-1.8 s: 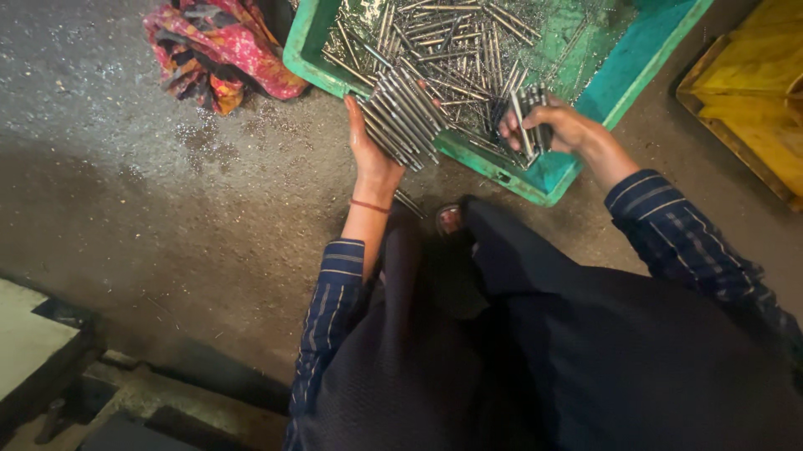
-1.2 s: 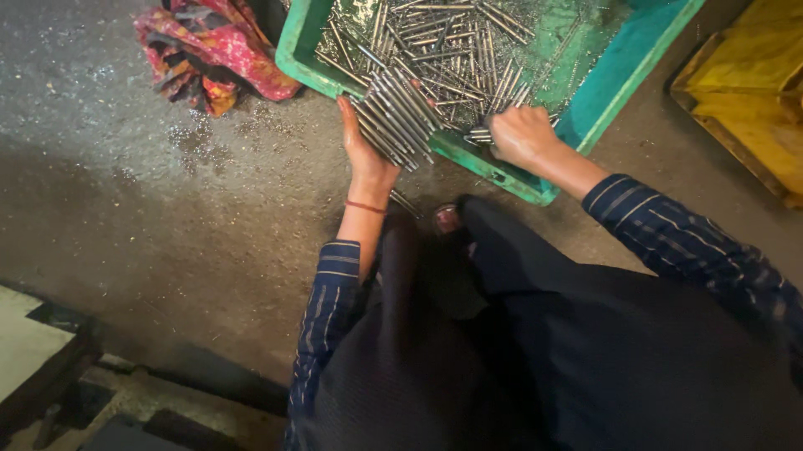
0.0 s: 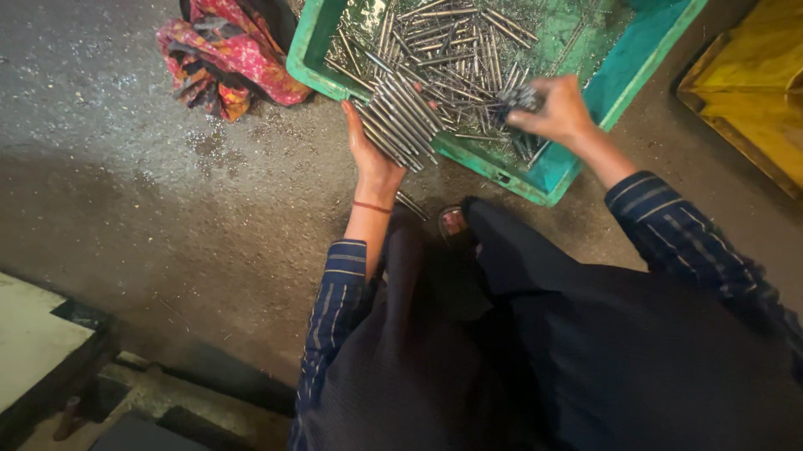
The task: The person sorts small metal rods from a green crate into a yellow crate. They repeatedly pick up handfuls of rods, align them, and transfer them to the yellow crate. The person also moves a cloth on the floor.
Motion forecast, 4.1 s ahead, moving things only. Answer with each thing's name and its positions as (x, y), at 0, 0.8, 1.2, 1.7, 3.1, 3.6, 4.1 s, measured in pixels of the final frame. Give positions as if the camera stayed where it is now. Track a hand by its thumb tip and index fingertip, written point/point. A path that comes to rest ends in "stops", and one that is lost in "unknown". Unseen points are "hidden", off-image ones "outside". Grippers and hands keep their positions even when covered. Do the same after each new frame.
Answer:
green plastic crate: (502, 48) (502, 48) (502, 48) (502, 48) (502, 48) (502, 48) (485, 33)
large bundle of metal rods: (400, 119) (422, 120) (443, 79) (472, 92) hidden hidden hidden
small handful of metal rods: (518, 105) (469, 110) hidden hidden hidden hidden hidden
left hand: (338, 103)/(397, 78) (419, 91)/(428, 88) (464, 72)/(424, 50) (490, 41)/(440, 42) (330, 49)/(353, 34) (337, 69)/(336, 73) (354, 71)/(350, 82)
right hand: (512, 116)/(522, 101) (444, 83)/(439, 91) (461, 58)/(458, 68) (487, 65)/(445, 70) (506, 20)/(497, 15) (574, 48)/(607, 5) (572, 103)/(601, 73)

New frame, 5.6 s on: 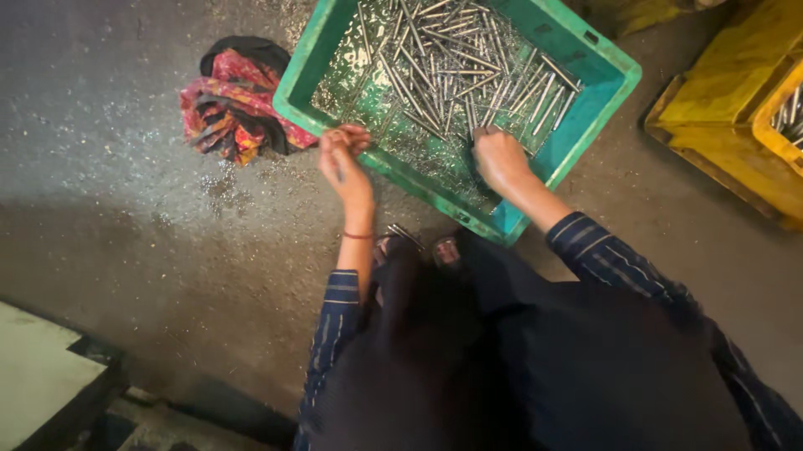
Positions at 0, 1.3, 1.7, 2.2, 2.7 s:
left hand: (330, 132)/(347, 135) (362, 116)/(380, 115) (361, 119)/(379, 121) (355, 119)/(381, 114) (370, 128)/(389, 120)
right hand: (481, 150)/(483, 143) (406, 131)/(413, 126) (438, 123)/(443, 127) (395, 104)/(422, 99) (409, 111)/(415, 111)

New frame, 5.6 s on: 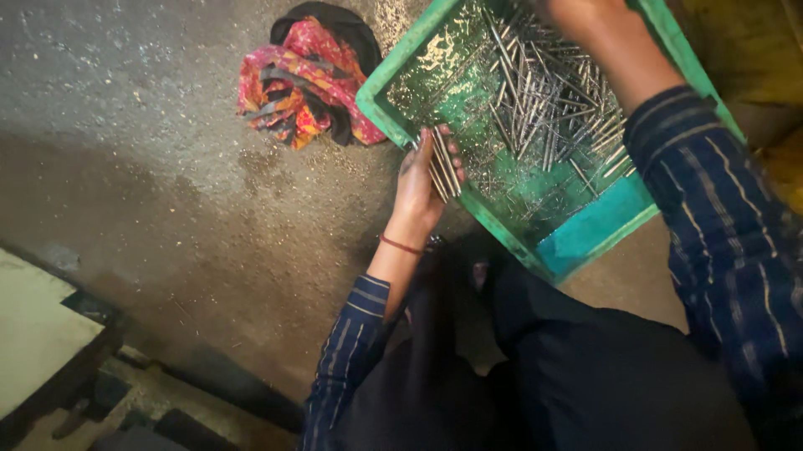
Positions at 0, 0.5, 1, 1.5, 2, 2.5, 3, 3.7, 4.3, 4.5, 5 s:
bundle of metal rods: (440, 164) (438, 163) (438, 165) (436, 165) (432, 157) (430, 158) (419, 153) stops
left hand: (424, 130)/(446, 130) (438, 134)/(451, 133) (438, 138)/(449, 133) (439, 139)/(448, 135) (431, 133)/(440, 128) (433, 132)/(435, 131) (407, 127)/(421, 116) (415, 132)/(413, 101) (418, 133)/(421, 113) (423, 136)/(422, 119) (400, 129)/(417, 126)

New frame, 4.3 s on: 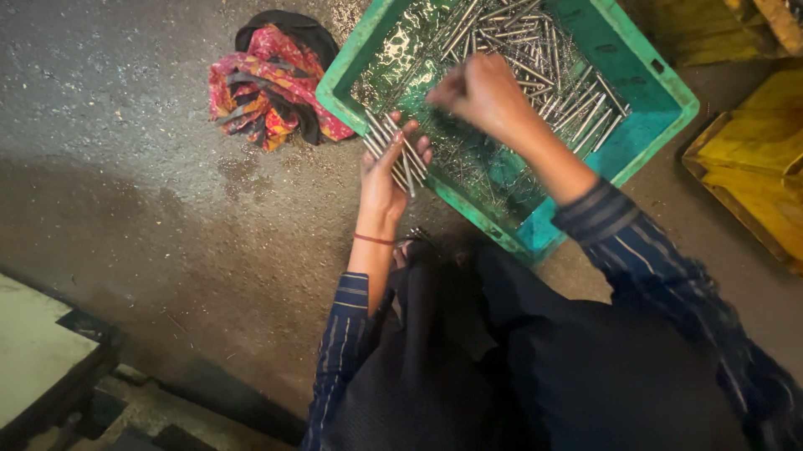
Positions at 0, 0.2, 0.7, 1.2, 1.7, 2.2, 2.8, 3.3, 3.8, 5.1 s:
bundle of metal rods: (395, 152) (396, 155) (393, 154) (401, 152) (404, 158) (445, 164) (441, 166) (447, 169) (432, 166) (442, 167)
left hand: (394, 134)/(396, 115) (399, 136)/(397, 120) (376, 131)/(392, 127) (394, 130)/(405, 118) (403, 137)/(408, 126) (454, 151)/(457, 135) (457, 151)/(454, 140) (457, 157)/(458, 147) (449, 154)/(443, 142) (462, 162)/(455, 147)
right hand: (438, 100)/(445, 97) (462, 58)/(466, 65) (553, 13)/(533, 27) (538, 47)/(543, 33) (631, 44)/(650, 23) (526, 129)/(507, 117) (511, 138)/(517, 135) (470, 159)/(475, 159) (482, 132)/(497, 133) (517, 96)/(509, 84)

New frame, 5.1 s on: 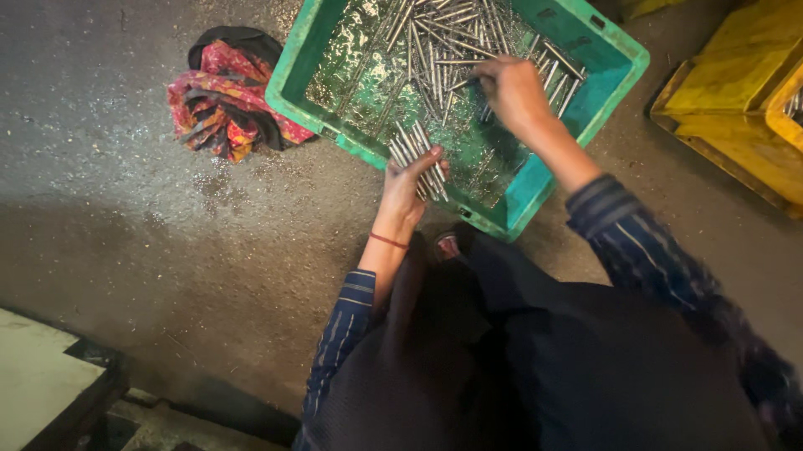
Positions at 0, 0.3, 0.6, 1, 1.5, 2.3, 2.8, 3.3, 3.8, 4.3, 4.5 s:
bundle of metal rods: (419, 160) (420, 160) (422, 161) (421, 159) (426, 158) (421, 162) (421, 162) (424, 164) (431, 172) stops
left hand: (437, 152)/(430, 139) (438, 149)/(429, 135) (439, 149)/(431, 139) (438, 146)/(428, 136) (429, 141)/(434, 136) (438, 150)/(430, 142) (438, 150)/(430, 139) (438, 151)/(435, 140) (452, 171)/(447, 145) stops
right hand: (484, 80)/(474, 69) (475, 85)/(468, 66) (511, 80)/(509, 69) (552, 73)/(546, 59) (445, 157)/(442, 146) (551, 87)/(571, 81) (538, 86)/(554, 89) (537, 104)/(550, 105) (501, 116)/(496, 115) (489, 104)/(517, 103) (510, 103)/(517, 97)

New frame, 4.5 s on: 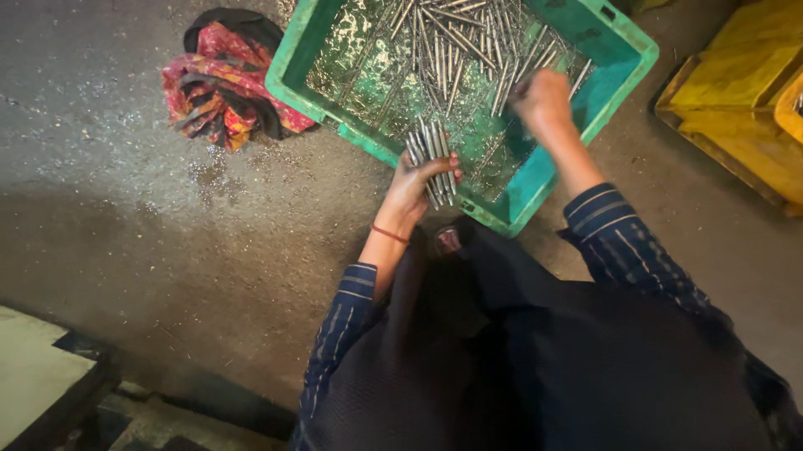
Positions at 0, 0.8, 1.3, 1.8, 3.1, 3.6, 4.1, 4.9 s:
left hand: (452, 162)/(447, 137) (453, 159)/(448, 133) (451, 159)/(446, 135) (450, 162)/(445, 137) (437, 153)/(439, 131) (435, 142)/(441, 131) (432, 141)/(436, 121) (440, 155)/(434, 130)
right hand: (510, 96)/(518, 90) (498, 96)/(518, 99) (515, 94)/(519, 103) (520, 67)/(563, 61) (493, 130)/(498, 127) (444, 138)/(445, 126) (449, 144)/(447, 130) (444, 101)/(424, 103)

